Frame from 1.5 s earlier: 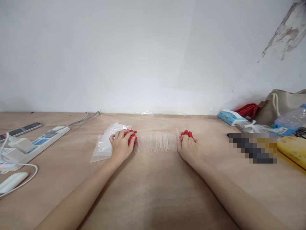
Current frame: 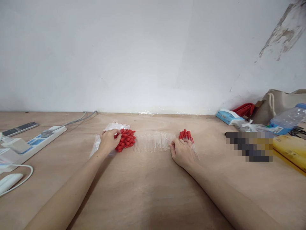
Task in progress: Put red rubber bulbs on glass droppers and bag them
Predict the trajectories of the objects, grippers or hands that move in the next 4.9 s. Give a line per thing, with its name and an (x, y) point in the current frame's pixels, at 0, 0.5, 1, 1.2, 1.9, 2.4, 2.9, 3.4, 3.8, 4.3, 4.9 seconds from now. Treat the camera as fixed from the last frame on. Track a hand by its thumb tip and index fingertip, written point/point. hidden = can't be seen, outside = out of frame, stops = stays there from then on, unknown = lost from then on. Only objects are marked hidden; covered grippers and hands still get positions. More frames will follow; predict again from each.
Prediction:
red rubber bulb: (119, 133) (118, 132) (151, 160) (153, 160) (152, 149) (152, 150) (151, 149) (151, 155) (152, 157) (152, 157) (178, 134)
clear glass dropper tube: (171, 146) (171, 145) (171, 145) (171, 141) (163, 148) (159, 154) (161, 151) (160, 155) (160, 156) (159, 157) (181, 142)
left hand: (120, 135)/(121, 135) (120, 131)/(122, 129) (147, 161)/(156, 161) (152, 164)/(156, 160) (151, 152)/(149, 150) (153, 154)/(153, 147) (152, 152)/(152, 148) (153, 156)/(155, 155) (154, 158)/(156, 159) (153, 159)/(156, 158) (151, 158)/(155, 157)
right hand: (172, 144)/(173, 146) (172, 144)/(173, 147) (172, 144)/(172, 146) (172, 144)/(169, 141) (168, 151)/(165, 151) (164, 156)/(161, 156) (166, 153)/(163, 153) (166, 155)/(161, 156) (166, 156)/(162, 157) (163, 159)/(162, 161) (181, 139)/(184, 146)

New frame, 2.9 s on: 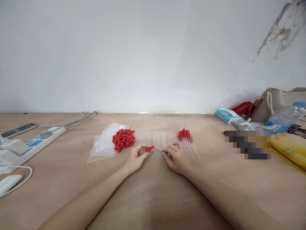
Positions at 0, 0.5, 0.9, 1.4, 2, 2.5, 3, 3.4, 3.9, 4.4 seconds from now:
red rubber bulb: (150, 148) (150, 154) (151, 156) (151, 157) (177, 133) stops
clear glass dropper tube: (161, 150) (159, 154) (159, 156) (158, 157) (180, 141) hidden hidden hidden hidden hidden
clear glass dropper tube: hidden hidden hidden hidden hidden hidden (174, 136) (170, 143) stops
left hand: (151, 152)/(151, 148) (152, 155)/(154, 155) (153, 158)/(156, 159) (152, 159)/(156, 158) (150, 157)/(154, 156) (150, 157)/(153, 158) (145, 149)/(143, 151) (129, 137)/(131, 132) (129, 137)/(130, 137) unknown
right hand: (165, 153)/(162, 153) (165, 154)/(161, 155) (166, 156)/(161, 156) (162, 158)/(162, 160) (180, 138)/(183, 145) (178, 141)/(180, 146) (177, 139)/(178, 142) (172, 143)/(172, 145) (172, 144)/(172, 146) (172, 144)/(168, 143)

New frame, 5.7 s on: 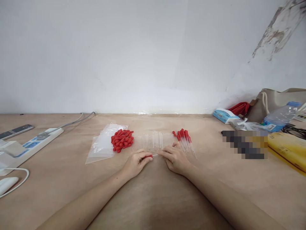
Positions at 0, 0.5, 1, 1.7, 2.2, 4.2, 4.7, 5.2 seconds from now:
red rubber bulb: (149, 156) (149, 158) (178, 128) (181, 133) hidden hidden hidden hidden
clear glass dropper tube: (157, 155) (157, 157) (183, 139) (185, 142) hidden hidden hidden hidden
red rubber bulb: hidden hidden hidden hidden hidden (115, 130) (109, 127) (144, 150)
clear glass dropper tube: hidden hidden hidden hidden (172, 142) (167, 144) (168, 144) (160, 149)
left hand: (152, 157)/(154, 158) (152, 160)/(154, 160) (149, 159)/(152, 148) (149, 160)/(154, 157) (148, 155)/(150, 155) (115, 129)/(115, 132) (111, 124)/(112, 126) (144, 155)/(141, 155)
right hand: (165, 155)/(157, 154) (161, 157)/(157, 159) (180, 137)/(181, 141) (179, 138)/(183, 143) (174, 141)/(176, 147) (170, 144)/(170, 147) (169, 144)/(168, 145) (164, 152)/(162, 151)

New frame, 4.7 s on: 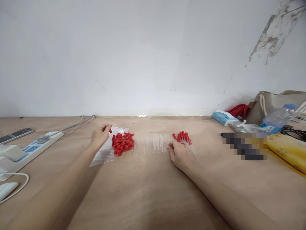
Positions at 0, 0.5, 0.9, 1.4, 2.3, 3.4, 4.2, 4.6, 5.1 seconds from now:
red rubber bulb: (110, 130) (145, 153) (146, 156) (147, 159) (147, 164) (177, 135) hidden hidden hidden
clear glass dropper tube: (169, 147) (161, 152) (156, 155) (156, 159) (155, 163) (180, 144) hidden hidden hidden
clear glass dropper tube: hidden hidden hidden hidden hidden hidden (173, 141) (169, 147) (167, 147)
left hand: (112, 127)/(113, 129) (145, 158)/(142, 158) (146, 160)/(144, 159) (148, 161)/(151, 160) (150, 164)/(152, 166) (148, 163)/(151, 160) (126, 138)/(124, 141) (108, 143)/(111, 143) (108, 145)/(110, 141)
right hand: (170, 146)/(169, 148) (165, 155)/(163, 154) (163, 158)/(160, 157) (162, 160)/(158, 160) (159, 164)/(161, 167) (178, 141)/(183, 149) (175, 143)/(178, 146) (171, 148)/(170, 151) (169, 149)/(165, 145)

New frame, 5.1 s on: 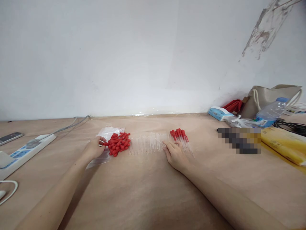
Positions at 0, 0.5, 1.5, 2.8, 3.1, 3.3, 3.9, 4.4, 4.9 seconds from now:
red rubber bulb: (103, 143) (112, 135) (141, 156) (162, 132) (172, 134) (173, 134) (173, 134) hidden hidden
clear glass dropper tube: (164, 145) (163, 145) (153, 157) (171, 138) (178, 142) (178, 144) (177, 145) hidden hidden
left hand: (104, 146)/(106, 142) (116, 136)/(112, 134) (145, 158)/(146, 156) (145, 160)/(146, 149) (145, 162)/(149, 156) (145, 162)/(148, 158) (145, 162)/(148, 160) (145, 162)/(147, 159) (107, 145)/(105, 142)
right hand: (166, 148)/(162, 143) (166, 148)/(163, 148) (160, 159)/(156, 160) (172, 140)/(172, 143) (180, 136)/(183, 142) (179, 138)/(182, 144) (174, 139)/(178, 143) (171, 139)/(171, 141) (172, 148)/(169, 145)

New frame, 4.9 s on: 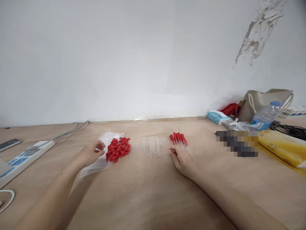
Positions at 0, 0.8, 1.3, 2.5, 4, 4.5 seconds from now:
red rubber bulb: (99, 148) (105, 148) (147, 164) (149, 169) (169, 138) (169, 137)
clear glass dropper tube: (167, 148) (165, 153) (160, 162) (157, 168) (173, 146) hidden
left hand: (107, 150)/(105, 148) (108, 147)/(109, 144) (150, 167)/(147, 164) (151, 170)/(155, 169) (147, 170)/(152, 161) (148, 170)/(152, 167)
right hand: (172, 153)/(169, 150) (170, 157)/(167, 157) (165, 164)/(162, 164) (161, 169)/(159, 171) (172, 144)/(174, 150) (169, 143)/(170, 147)

